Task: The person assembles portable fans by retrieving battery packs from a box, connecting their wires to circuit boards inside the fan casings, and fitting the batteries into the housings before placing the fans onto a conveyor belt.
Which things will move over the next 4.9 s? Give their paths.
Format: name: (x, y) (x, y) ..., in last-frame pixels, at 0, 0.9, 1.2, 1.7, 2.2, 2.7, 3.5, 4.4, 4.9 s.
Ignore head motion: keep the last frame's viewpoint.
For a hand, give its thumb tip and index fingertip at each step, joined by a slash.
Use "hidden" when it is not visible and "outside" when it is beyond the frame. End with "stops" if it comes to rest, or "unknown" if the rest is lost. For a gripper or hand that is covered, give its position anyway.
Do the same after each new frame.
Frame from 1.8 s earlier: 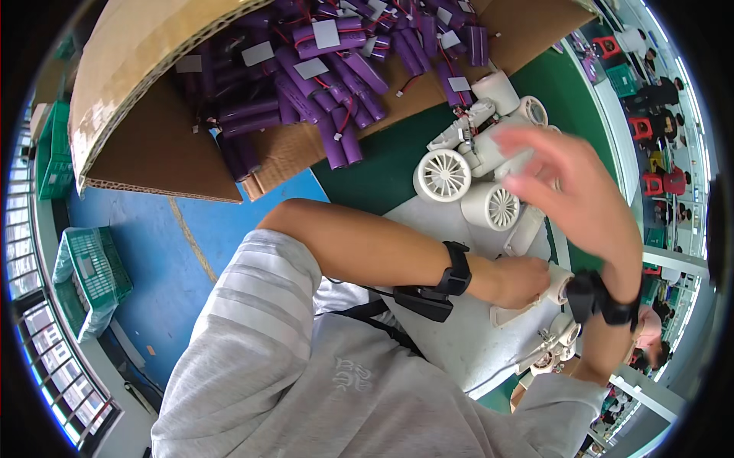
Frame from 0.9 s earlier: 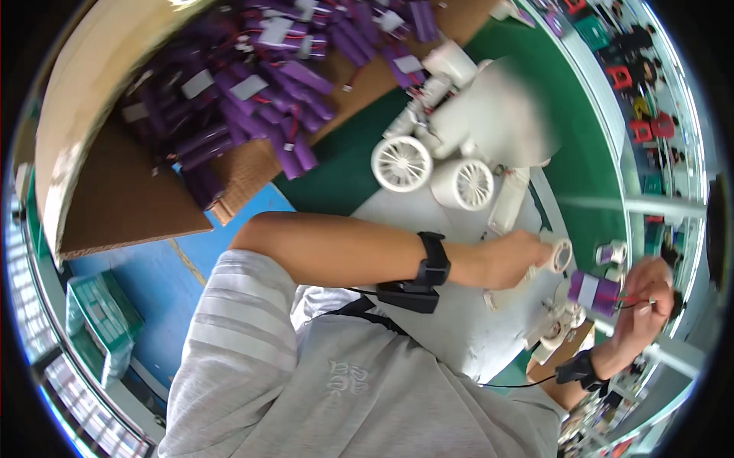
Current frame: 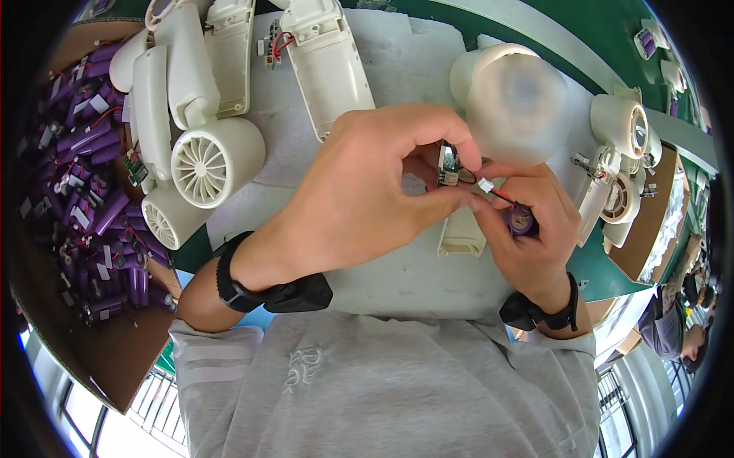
purple battery pack with wires: (522, 219) (509, 207) (521, 223) (524, 226) (514, 225) (506, 229) (511, 227) (484, 235) (482, 232)
small green circuit board: (448, 164) (452, 167) (446, 168) (440, 169) (434, 176) (435, 172) (439, 177) (452, 184) (452, 189)
left hand: (450, 197)/(468, 164) (439, 190)/(466, 158) (442, 195)/(465, 166) (446, 194)/(454, 180) (434, 197)/(445, 177) (419, 201)/(449, 159) (420, 204)/(447, 163) (404, 191)/(454, 171) (407, 194)/(435, 182)
right hand: (475, 195)/(491, 187) (466, 186)/(479, 170) (465, 202)/(477, 180) (472, 198)/(475, 180) (462, 195)/(465, 181) (456, 205)/(459, 197) (461, 204)/(468, 196) (451, 199)/(476, 169) (442, 205)/(471, 172)

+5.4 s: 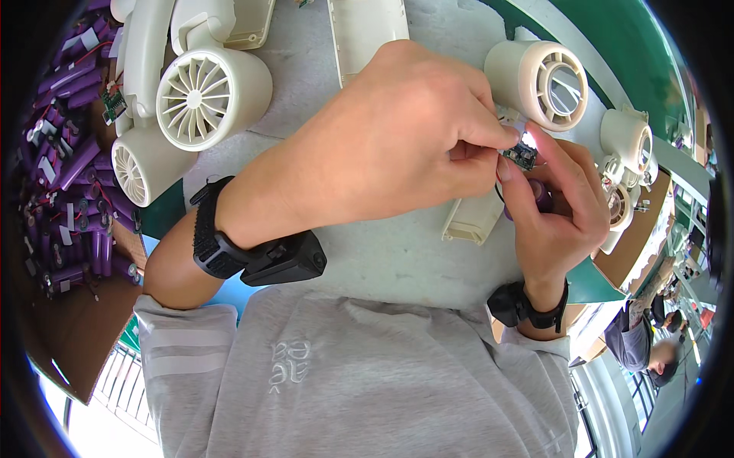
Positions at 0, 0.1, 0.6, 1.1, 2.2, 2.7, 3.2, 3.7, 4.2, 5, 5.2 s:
purple battery pack with wires: (539, 198) (539, 197) (520, 215) (537, 206) (548, 199) (550, 222) (567, 175) (629, 208) (619, 287) (619, 252) (613, 240)
small green circuit board: (520, 152) (520, 152) (511, 147) (508, 155) (518, 160) (513, 152) (523, 141) (591, 163) (601, 250) (601, 217) (591, 200)
left hand: (468, 147)/(504, 138) (468, 147)/(503, 138) (471, 161)/(509, 129) (472, 166)/(513, 135) (480, 150)/(525, 158) (478, 157)/(526, 153) (493, 141)/(538, 138) (561, 166)/(614, 160) (563, 256)/(624, 247) (578, 221)/(618, 207) (564, 206)/(603, 194)
right hand: (494, 164)/(527, 122) (496, 162)/(527, 123) (503, 165)/(525, 140) (510, 167)/(525, 148) (518, 162)/(538, 148) (517, 241)/(535, 152) (570, 170)/(579, 154) (616, 227)/(631, 217) (600, 295)/(620, 286) (607, 265)/(618, 261) (600, 257)/(610, 252)

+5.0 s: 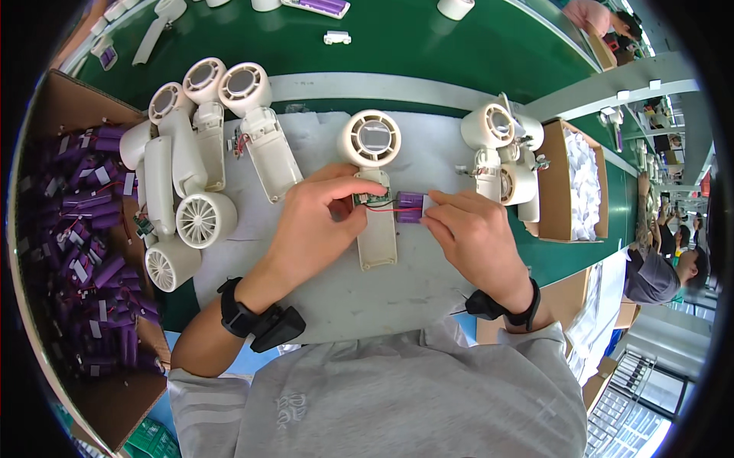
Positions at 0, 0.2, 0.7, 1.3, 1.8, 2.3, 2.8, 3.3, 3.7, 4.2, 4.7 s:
purple battery pack with wires: (416, 207) (414, 204) (398, 211) (388, 212) (383, 224) (382, 222) (383, 222) (359, 230) stops
white handheld fan with open casing: (373, 188) (372, 185) (354, 195) (345, 195) (344, 184) (348, 171) (344, 174) (341, 175) (337, 175) (332, 179) (330, 175)
small green circuit board: (373, 199) (373, 196) (360, 203) (355, 203) (355, 196) (362, 182) (359, 181) (356, 181) (352, 181) (348, 183) (345, 179)
left hand: (360, 209)/(379, 189) (360, 208)/(378, 188) (346, 214)/(365, 195) (340, 214)/(359, 196) (338, 205)/(356, 188) (342, 201)/(359, 180) (348, 206)/(354, 183) (344, 208)/(353, 185) (340, 207)/(349, 185) (338, 205)/(347, 188) (334, 200)/(344, 185)
right hand: (433, 220)/(435, 212) (431, 220)/(431, 212) (424, 218)/(421, 210) (441, 213)/(434, 181) (398, 238)/(378, 193) (410, 261)/(366, 201) (393, 257)/(373, 211) (368, 266)/(357, 220) (368, 243)/(356, 217) (363, 248)/(359, 224) (366, 245)/(365, 224)

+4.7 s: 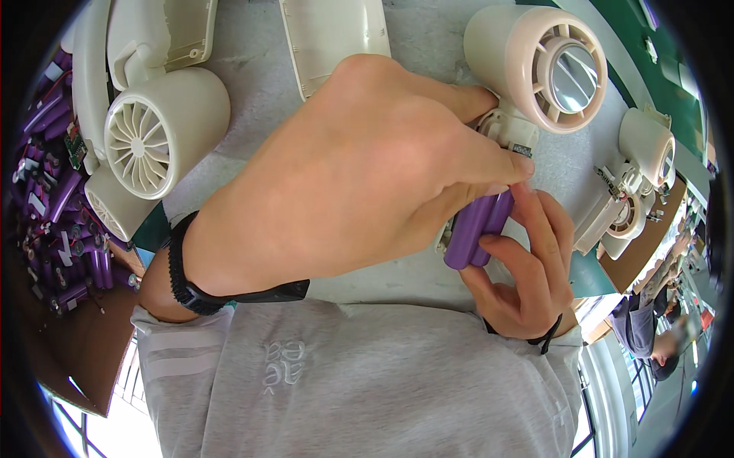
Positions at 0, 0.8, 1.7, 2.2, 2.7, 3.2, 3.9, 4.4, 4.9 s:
purple battery pack with wires: (477, 228) (474, 214) (479, 217) (481, 204) (484, 242) (523, 274) hidden hidden hidden
white handheld fan with open casing: (512, 137) (510, 131) (514, 134) (516, 123) (523, 150) (598, 178) hidden hidden hidden
small green circuit board: (521, 151) hidden hidden hidden (539, 238) (629, 334) hidden hidden hidden
left hand: (468, 176)/(513, 163) (452, 195)/(501, 147) (474, 216)/(529, 159) (467, 211)/(516, 166) (489, 269)/(569, 222) (496, 408)/(660, 389) outside outside (301, 440)/(304, 433)
right hand: (464, 250)/(491, 236) (453, 238)/(495, 222) (459, 245)/(499, 190) (458, 239)/(499, 184) (468, 290)/(533, 251) (465, 361)/(594, 343) unknown

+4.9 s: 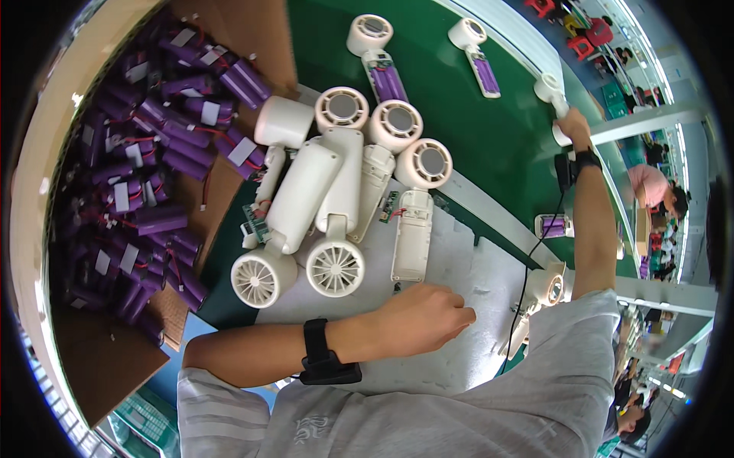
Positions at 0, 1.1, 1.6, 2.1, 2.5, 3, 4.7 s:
white handheld fan with open casing: (556, 101) (432, 305) (419, 262) (418, 248) (440, 243) (445, 193) (400, 229)
white handheld fan with open casing: hidden (464, 260) (453, 259) (497, 295) (495, 323) (522, 307) hidden
left hand: (457, 327)/(461, 319) (393, 303)/(397, 292) (413, 322)/(412, 307) (404, 318)/(397, 309) (410, 295)/(410, 287) (469, 264)/(476, 252) (382, 416)/(385, 411)
right hand: (552, 120)/(568, 113) (439, 298)/(443, 285) (436, 290)/(429, 271) (484, 322)/(474, 303) (463, 349)/(472, 325) (494, 340)/(504, 312) (210, 435)/(191, 418)

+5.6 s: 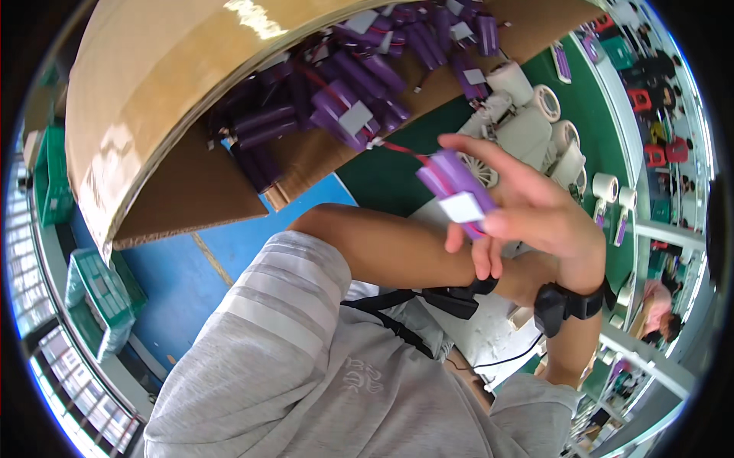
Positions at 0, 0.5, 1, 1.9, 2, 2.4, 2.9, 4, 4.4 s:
purple battery pack with wires: (456, 192) (606, 307) (574, 300) (571, 292) (571, 293) (571, 295) (591, 295) (586, 299) (584, 297)
purple battery pack with wires: (345, 114) (405, 171) stops
small green circuit board: hidden (566, 289) (572, 277) (569, 273) (569, 273) (573, 273) (577, 275) (581, 274) (575, 269)
left hand: (562, 283)/(564, 280) (560, 295)/(567, 285) (568, 282)/(575, 277) (565, 269)/(574, 273) (565, 269)/(574, 274) (567, 275)/(576, 278) (573, 284)/(579, 280) (582, 280)/(580, 279) (573, 278)/(576, 275)
right hand: (482, 226)/(447, 164) (600, 299)/(601, 295) (569, 288)/(579, 289) (563, 285)/(574, 280) (563, 285)/(573, 280) (564, 285)/(574, 282) (582, 286)/(590, 283) (577, 285)/(581, 280) (574, 284)/(578, 279)

